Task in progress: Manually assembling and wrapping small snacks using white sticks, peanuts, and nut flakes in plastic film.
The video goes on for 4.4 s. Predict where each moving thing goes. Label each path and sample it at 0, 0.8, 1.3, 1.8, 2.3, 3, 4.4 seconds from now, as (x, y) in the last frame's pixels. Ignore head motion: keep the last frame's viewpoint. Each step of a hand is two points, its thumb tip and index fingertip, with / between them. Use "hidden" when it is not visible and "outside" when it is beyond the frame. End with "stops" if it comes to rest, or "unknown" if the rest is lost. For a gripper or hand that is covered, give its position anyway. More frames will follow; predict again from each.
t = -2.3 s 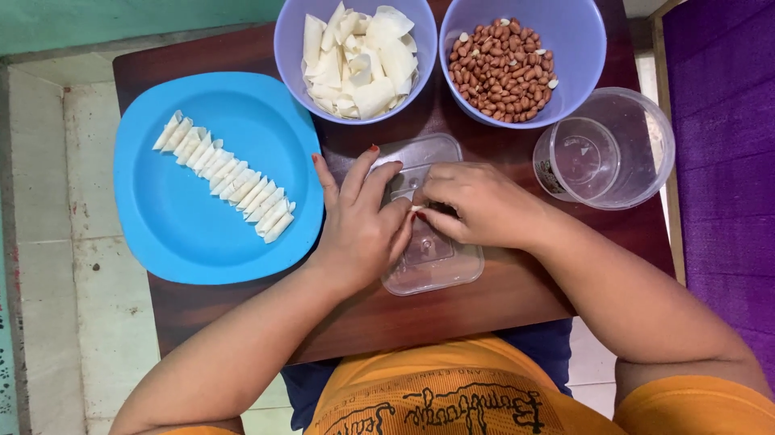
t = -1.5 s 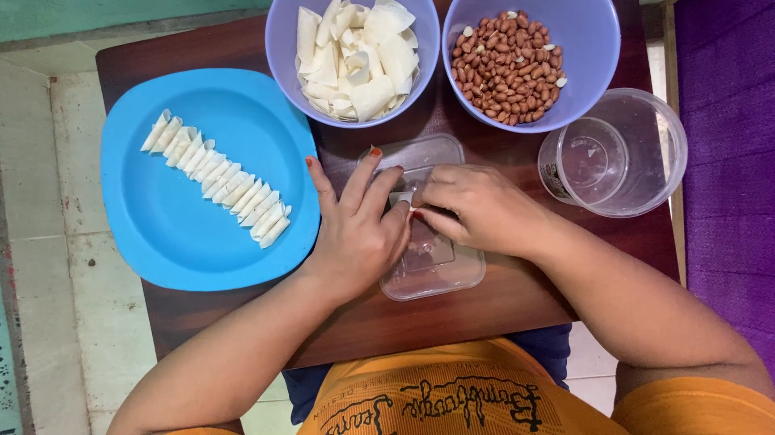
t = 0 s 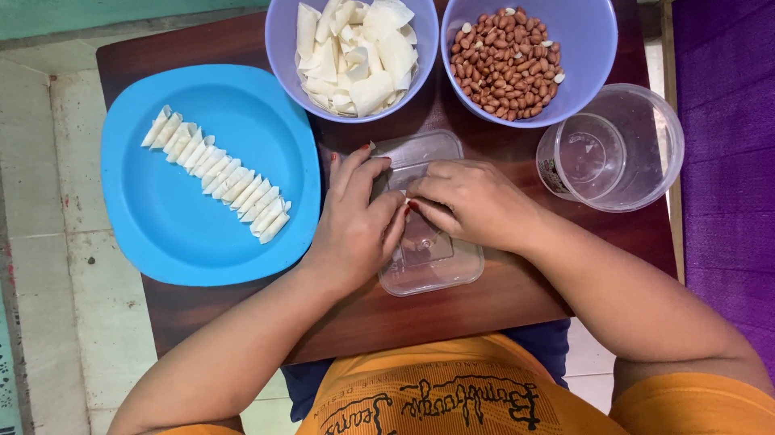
small white rolled wrapper: (408, 201) (403, 198) (413, 198) (415, 212) (414, 229) (214, 206) (257, 207)
left hand: (403, 203)/(397, 196) (402, 201)/(395, 183) (403, 201)/(402, 196) (399, 219)/(401, 215) (398, 246)/(405, 234) (214, 219)/(221, 198) (249, 208)/(255, 202)
right hand: (416, 201)/(422, 200) (416, 199)/(417, 196) (414, 204)/(408, 186) (410, 220)/(405, 213) (412, 237)/(406, 230) (406, 219)/(408, 207) (409, 220)/(407, 208)

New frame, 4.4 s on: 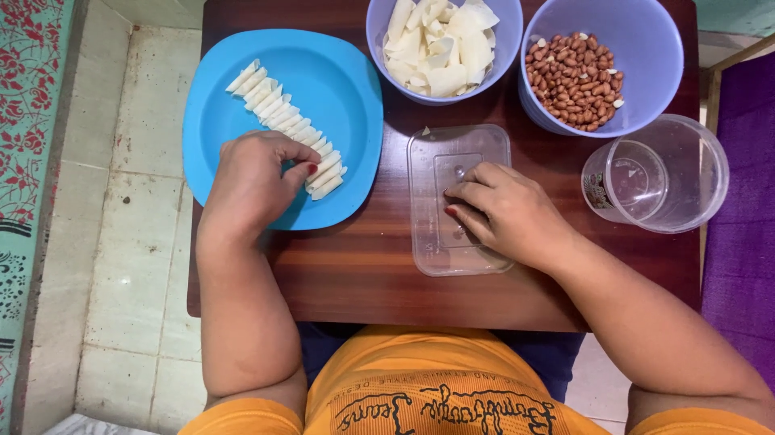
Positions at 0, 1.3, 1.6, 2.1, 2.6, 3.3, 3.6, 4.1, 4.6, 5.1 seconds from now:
thin white wrapper square: hidden (441, 54) (469, 180) (461, 201) (458, 193) (460, 189) (458, 189) (461, 191) (454, 184) (460, 182)
left hand: (310, 166)/(316, 162) (460, 44)/(453, 56) (470, 187)/(466, 182) (453, 206)/(452, 181) (448, 209)/(457, 207) (449, 221)/(456, 207) (438, 199)/(448, 184) (440, 190)/(444, 167) (448, 223)/(463, 196) (448, 219)/(464, 198)
right hand: (453, 207)/(453, 197) (475, 182)/(475, 176) (480, 197)/(486, 128) (471, 194)/(471, 187) (494, 176)/(473, 183) (491, 185)/(485, 192) (487, 187)/(482, 196) (485, 190)/(481, 197) (487, 189)/(482, 194) (492, 190)/(486, 193)

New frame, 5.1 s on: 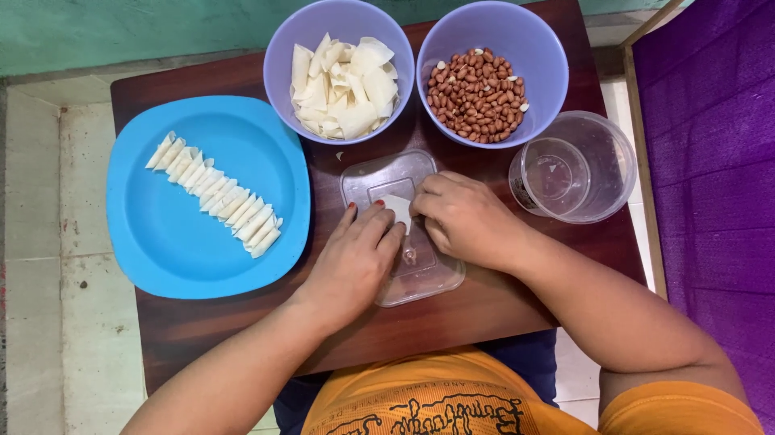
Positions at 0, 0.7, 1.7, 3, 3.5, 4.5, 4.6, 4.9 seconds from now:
left hand: (394, 248)/(404, 224) (388, 242)/(406, 220) (399, 245)/(396, 240) (403, 243)/(404, 237) (399, 237)/(399, 233) (403, 242)/(404, 237) (400, 238)/(402, 235) (398, 236)/(402, 228)
right hand: (428, 212)/(423, 216) (434, 216)/(426, 219) (532, 85)/(514, 71) (410, 229)/(399, 223) (412, 225)/(392, 213) (412, 239)/(386, 210) stops

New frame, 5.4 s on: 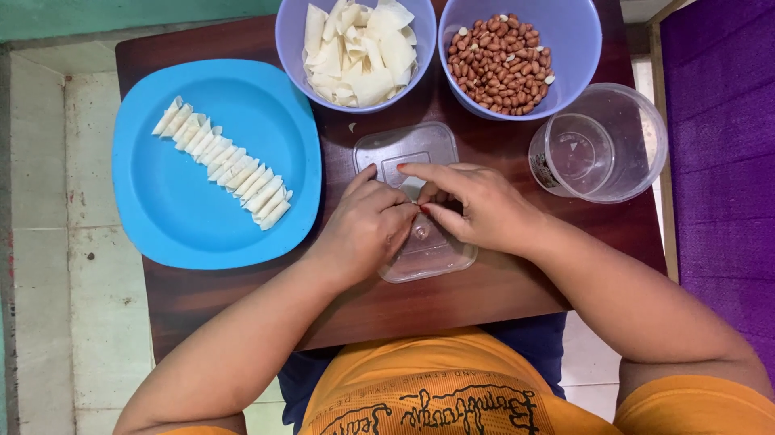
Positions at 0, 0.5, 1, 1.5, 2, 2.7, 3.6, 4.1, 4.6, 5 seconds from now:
right hand: (427, 206)/(399, 167) (434, 199)/(402, 166) (431, 204)/(423, 195) (425, 205)/(430, 202) (439, 194)/(421, 191) (441, 199)/(418, 194) (426, 206)/(433, 202) (442, 197)/(420, 193) (427, 206)/(436, 200) (424, 204)/(435, 200)

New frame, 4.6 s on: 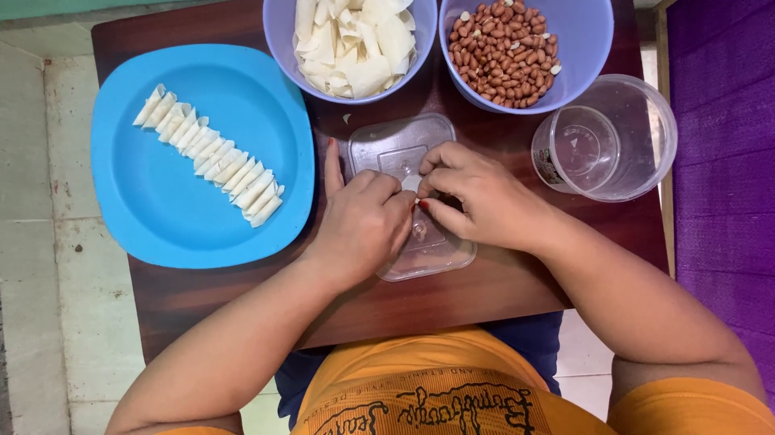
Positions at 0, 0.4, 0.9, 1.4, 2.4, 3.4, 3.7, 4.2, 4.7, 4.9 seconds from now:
thin white wrapper square: (413, 191) (413, 189) (419, 193) (416, 193) (414, 189) (415, 189) (418, 199) (421, 205) (430, 201) (426, 198)
right hand: (425, 203)/(435, 197) (421, 201)/(433, 196) (440, 191)/(418, 185) (426, 201)/(428, 190) (420, 194)/(433, 189) (420, 192)/(428, 186) (422, 203)/(417, 194) (420, 205)/(418, 201) (419, 207)/(423, 206) (417, 210)/(420, 200)

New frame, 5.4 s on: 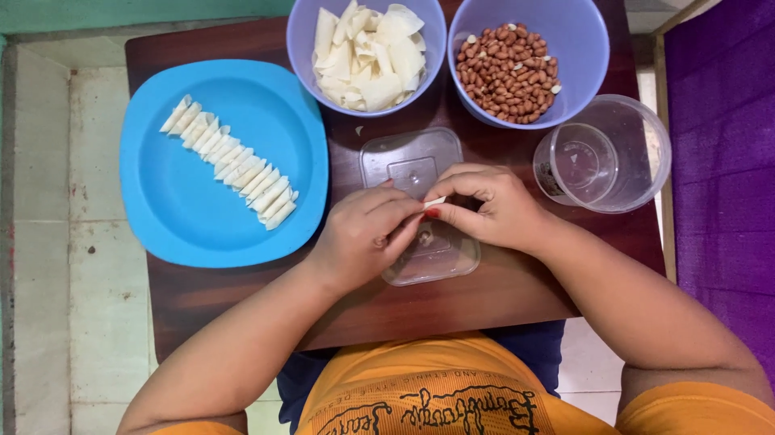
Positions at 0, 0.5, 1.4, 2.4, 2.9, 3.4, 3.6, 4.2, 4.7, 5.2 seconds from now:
thin white wrapper square: (432, 203) (249, 147) (266, 183) (264, 184) (265, 182) hidden hidden hidden hidden hidden
curled white wrapper piece: (325, 34) (325, 34) (325, 34) (325, 34) (325, 34) (325, 34) (337, 36) (401, 171) (421, 207) (427, 192)
left hand: (426, 215)/(427, 207) (233, 157)/(242, 158) (256, 190)/(260, 187) (252, 186)/(258, 184) (247, 184)/(249, 180) (283, 52)/(301, 36) (304, 27)/(325, 13) (394, 181)/(390, 185) (417, 224)/(424, 219) (423, 207)/(424, 179)
right hand: (425, 209)/(426, 207) (431, 206)/(428, 193) (423, 199)/(424, 197) (419, 203)/(421, 201) (414, 206)/(419, 201) (419, 202)/(417, 197) (424, 199)/(423, 195) (446, 172)/(426, 174) (428, 223)/(432, 213) (438, 184)/(434, 181)

